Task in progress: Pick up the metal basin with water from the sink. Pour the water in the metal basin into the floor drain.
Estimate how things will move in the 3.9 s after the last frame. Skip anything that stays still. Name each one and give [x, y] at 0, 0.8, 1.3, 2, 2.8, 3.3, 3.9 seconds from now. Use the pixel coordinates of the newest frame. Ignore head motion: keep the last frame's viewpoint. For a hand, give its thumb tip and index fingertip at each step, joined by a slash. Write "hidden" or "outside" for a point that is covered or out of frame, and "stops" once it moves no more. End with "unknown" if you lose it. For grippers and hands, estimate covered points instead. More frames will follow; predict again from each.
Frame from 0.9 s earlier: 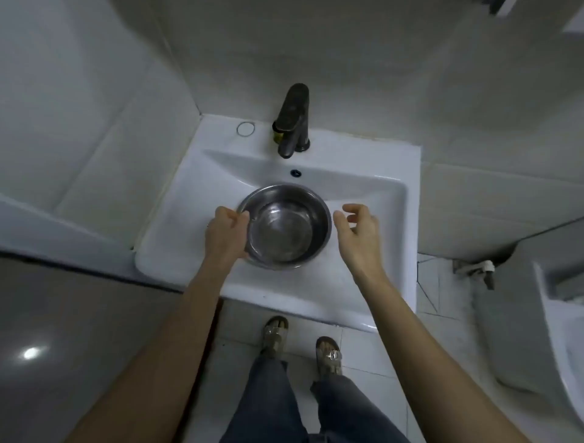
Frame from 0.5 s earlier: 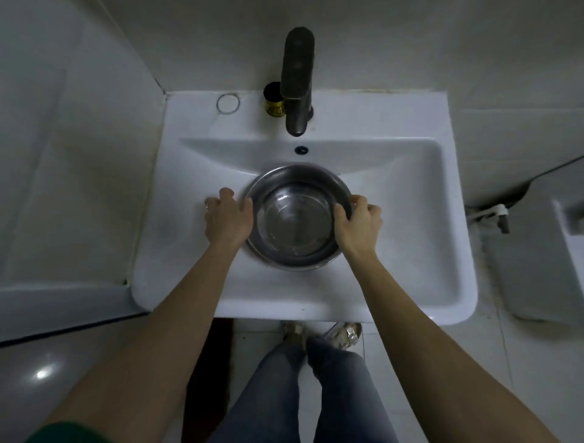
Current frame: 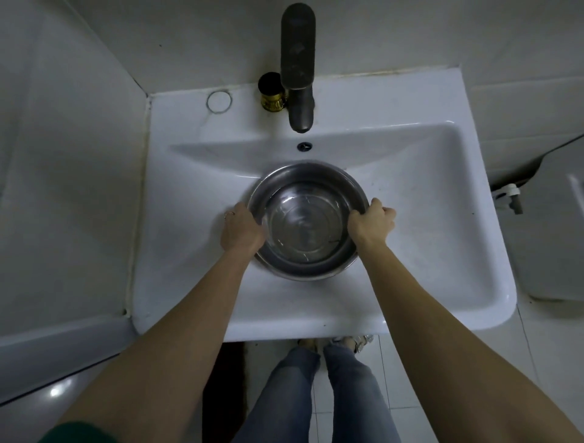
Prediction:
round stainless steel basin: [308, 220] [456, 211] outside outside [467, 231] [452, 229] [454, 224]
left hand: [256, 223]/[243, 214] [366, 201]/[356, 175] outside outside/[569, 206] [442, 229]/[433, 225] [428, 229]/[420, 226] [429, 231]/[425, 233]
right hand: [360, 214]/[366, 206] [566, 209]/[546, 194] outside outside [493, 224]/[491, 220] [475, 220]/[476, 217] [472, 210]/[473, 207]

